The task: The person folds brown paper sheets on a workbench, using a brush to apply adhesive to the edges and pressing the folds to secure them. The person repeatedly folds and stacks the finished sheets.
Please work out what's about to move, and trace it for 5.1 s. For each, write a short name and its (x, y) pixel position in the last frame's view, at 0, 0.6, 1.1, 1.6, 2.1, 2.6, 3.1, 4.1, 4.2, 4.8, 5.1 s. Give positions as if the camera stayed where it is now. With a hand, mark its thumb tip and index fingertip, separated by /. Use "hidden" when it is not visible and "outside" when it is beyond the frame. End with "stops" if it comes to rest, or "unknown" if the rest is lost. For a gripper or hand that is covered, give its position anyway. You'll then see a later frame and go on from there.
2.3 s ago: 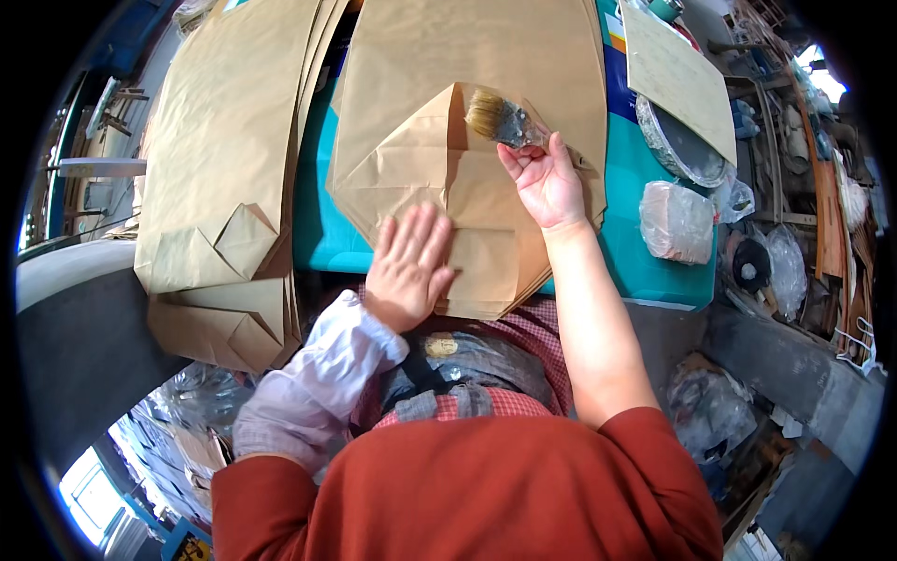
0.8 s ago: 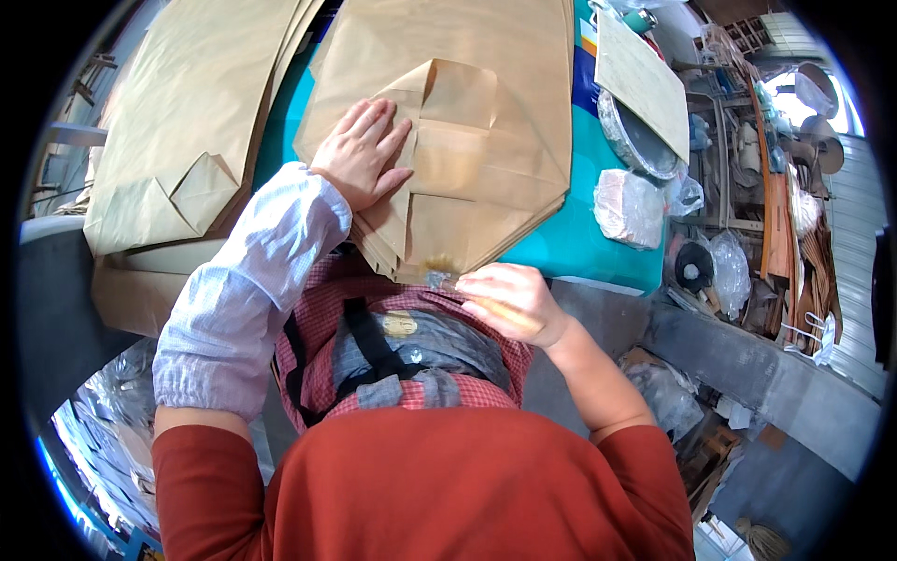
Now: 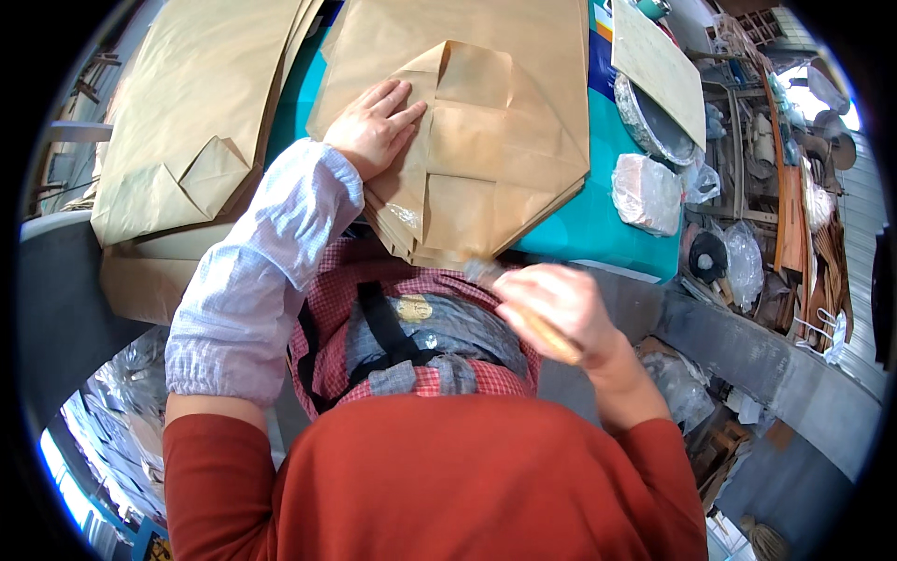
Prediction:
wooden-handled glue brush: (516, 302) (570, 108) (476, 68) (589, 138) (661, 181) stops
brown paper bag: (455, 87) (464, 64) (453, 58) (466, 60) (462, 63) (457, 72) (462, 67) (466, 51) (467, 52) outside (209, 40)
left hand: (405, 125)/(422, 101) (404, 127)/(421, 103) (401, 134)/(404, 107) (399, 137)/(404, 119) (394, 96)/(394, 42) (351, 141)/(380, 104) (368, 213)/(399, 191) (428, 175)/(442, 120) (431, 180)/(449, 119) (433, 138)/(422, 124) (178, 154)/(176, 117)
right hand: (504, 311)/(502, 288) (562, 104)/(557, 98) (464, 66)/(464, 64) (578, 146)/(581, 119) (545, 142)/(557, 111) (539, 174)/(527, 148) (517, 233)/(513, 207) (466, 178)/(485, 125) (455, 184)/(472, 124) (520, 144)/(529, 115) (493, 146)/(493, 128)

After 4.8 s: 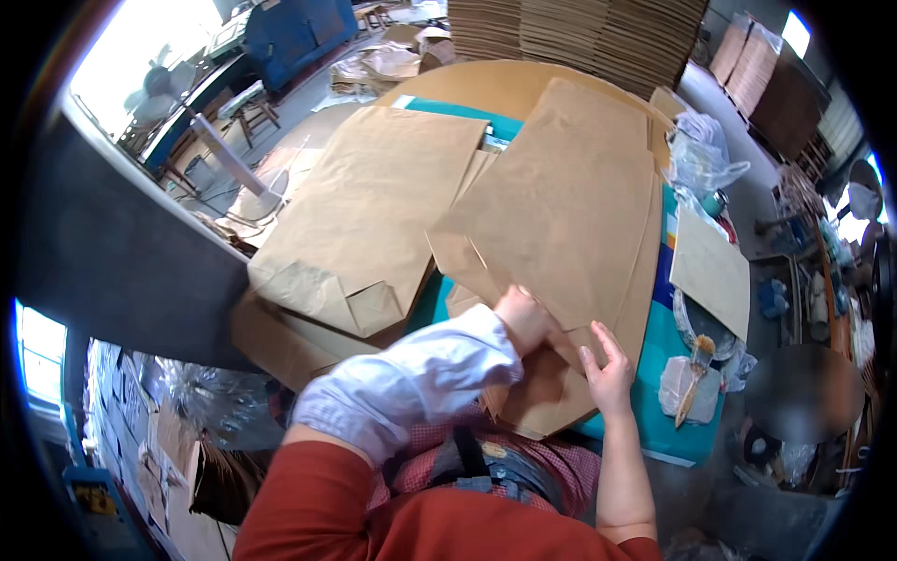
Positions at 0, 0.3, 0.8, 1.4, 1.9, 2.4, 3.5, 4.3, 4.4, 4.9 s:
brown paper bag: (554, 213) (380, 199) (385, 212) stops
brown paper bag: (549, 400) (549, 400) (549, 400) (561, 275) (561, 268) (573, 269) (580, 223) (592, 239) (601, 243) (581, 249)
left hand: (528, 335)/(522, 322) (346, 278)/(353, 251) (395, 329)/(420, 305) (490, 320)/(496, 298) (482, 331)/(496, 285) (513, 304)/(517, 284) (513, 327)/(521, 319) (492, 363)/(516, 333) (496, 366)/(509, 326) (498, 395)/(502, 330)
right hand: (588, 349)/(597, 327) (570, 348)/(572, 333) (597, 355)/(608, 335) (592, 359)/(588, 336) (579, 365)/(596, 332) (563, 338)/(569, 325) (552, 371)/(554, 357) (578, 362)/(577, 360) (577, 355)/(578, 356) (705, 376)/(707, 367)

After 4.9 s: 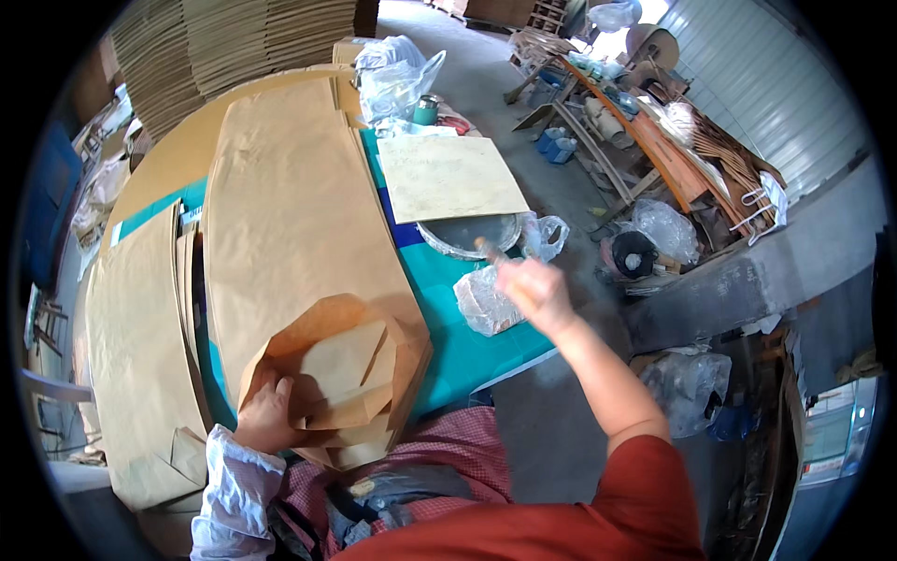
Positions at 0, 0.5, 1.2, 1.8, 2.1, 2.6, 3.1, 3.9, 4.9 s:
wooden-handled glue brush: (507, 272) (506, 237) (330, 369) (392, 365) (354, 376) (384, 348) (368, 363) (354, 302) (403, 433)
brown paper bag: (301, 259) (303, 258) (291, 307) (295, 305) (295, 302) (299, 299) (302, 299) (304, 310) (307, 308)
left hand: (329, 440)/(290, 384) (328, 445)/(282, 386) (324, 437)/(275, 346) (326, 423)/(291, 355) (318, 426)/(291, 404) (299, 381)/(292, 382) (300, 367)/(290, 364) (273, 376)/(257, 353) (311, 383)/(295, 345)
right hand: (506, 279)/(501, 270) (498, 243)/(498, 235) (320, 362)/(320, 366) (383, 356)/(389, 358) (356, 384)/(343, 373) (370, 341)/(372, 346) (359, 357)/(366, 361) (383, 298)/(356, 296) (410, 442)/(398, 435)

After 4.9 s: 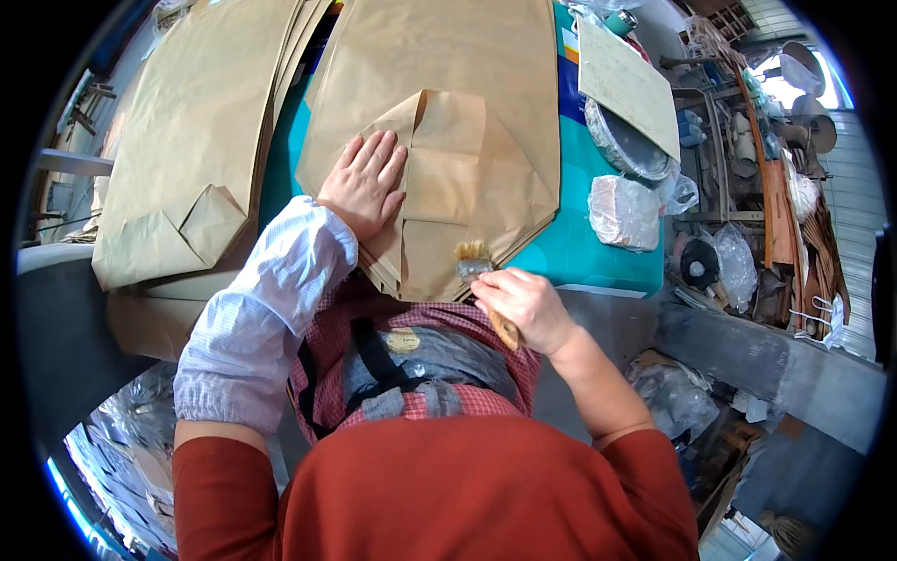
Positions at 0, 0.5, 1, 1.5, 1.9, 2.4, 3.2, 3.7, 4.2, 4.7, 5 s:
wooden-handled glue brush: (485, 290) (409, 260) (477, 340) (528, 226) (517, 111) (468, 99) (631, 202) stops
brown paper bag: (435, 115) (430, 110) (430, 129) (432, 111) (438, 103) (433, 86) (438, 100) (446, 110) (445, 108) (443, 100) (434, 109)
left hand: (395, 194)/(398, 146) (389, 175)/(400, 148) (392, 174)/(405, 147) (388, 179)/(400, 154) (391, 182)/(402, 155) (392, 183)/(391, 164) (362, 144)/(370, 118) (349, 211)/(378, 175) (349, 246)/(380, 220) (379, 189)/(368, 187) (395, 165)/(370, 164)
right hand: (486, 303)/(479, 290) (415, 279)/(401, 261) (471, 342)/(470, 323) (514, 230)/(515, 220) (508, 106)/(508, 105) (455, 103)/(459, 96) (505, 173)/(508, 160) (510, 225)/(488, 198) (491, 268)/(485, 240) (491, 201)/(501, 205) (474, 183)/(496, 189)

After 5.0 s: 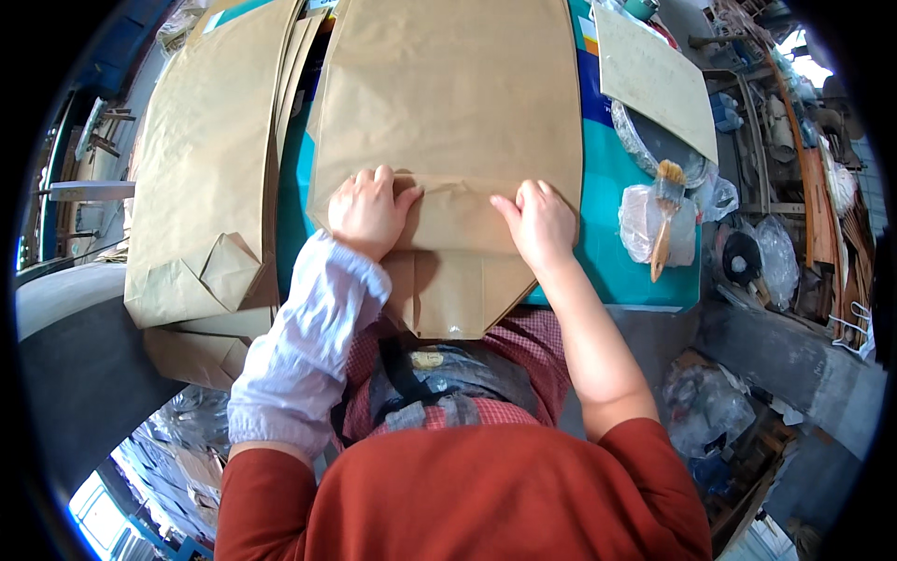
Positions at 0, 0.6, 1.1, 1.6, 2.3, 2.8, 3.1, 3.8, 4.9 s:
brown paper bag: (446, 126) (454, 121) (430, 82) (210, 165) (208, 147) stops
brown paper bag: hidden hidden (471, 287) (471, 287) (448, 116) (450, 116) (451, 111) (483, 72) (454, 42)
left hand: (412, 187)/(388, 187) (411, 253)/(410, 178) (414, 201)/(413, 186) (181, 290)/(178, 263) (365, 186)/(372, 170) (400, 246)/(373, 175) (407, 182)/(395, 135) (406, 136)/(407, 132) (416, 202)/(419, 180)
right hand: (498, 199)/(521, 205) (441, 258)/(472, 191) (503, 208)/(512, 171) (488, 209)/(486, 189) (534, 194)/(532, 182) (480, 246)/(512, 180) (527, 183)/(525, 165) (401, 220)/(409, 221) (535, 227)/(532, 199)

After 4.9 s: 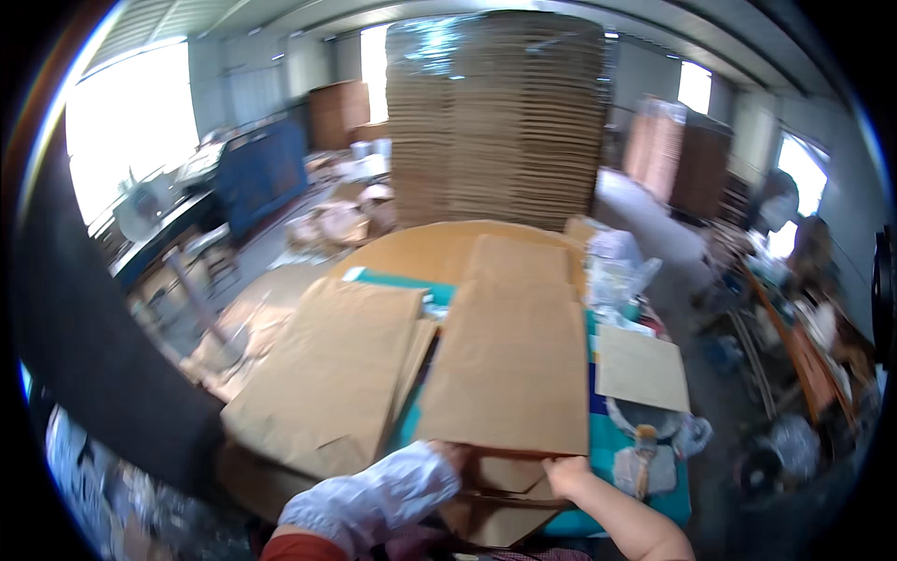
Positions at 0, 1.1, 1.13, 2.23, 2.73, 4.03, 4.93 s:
wooden-handled glue brush: (643, 459) (667, 439) (670, 430) (527, 474) (560, 466) (497, 469) (542, 438)
brown paper bag: (507, 365) (513, 400) (512, 401) (499, 417) (494, 417) (498, 414) (500, 422)
left hand: (469, 466)/(473, 453) (450, 498)/(460, 463) (448, 499)/(458, 464) (465, 509)/(471, 432) (470, 505)/(474, 443) (468, 462)/(457, 456) (468, 454)/(470, 431)
right hand: (548, 488)/(548, 471) (660, 441)/(660, 434) (663, 428)/(663, 425) (525, 466)/(520, 468) (552, 461)/(555, 462) (485, 464)/(488, 469) (564, 446)/(544, 436)

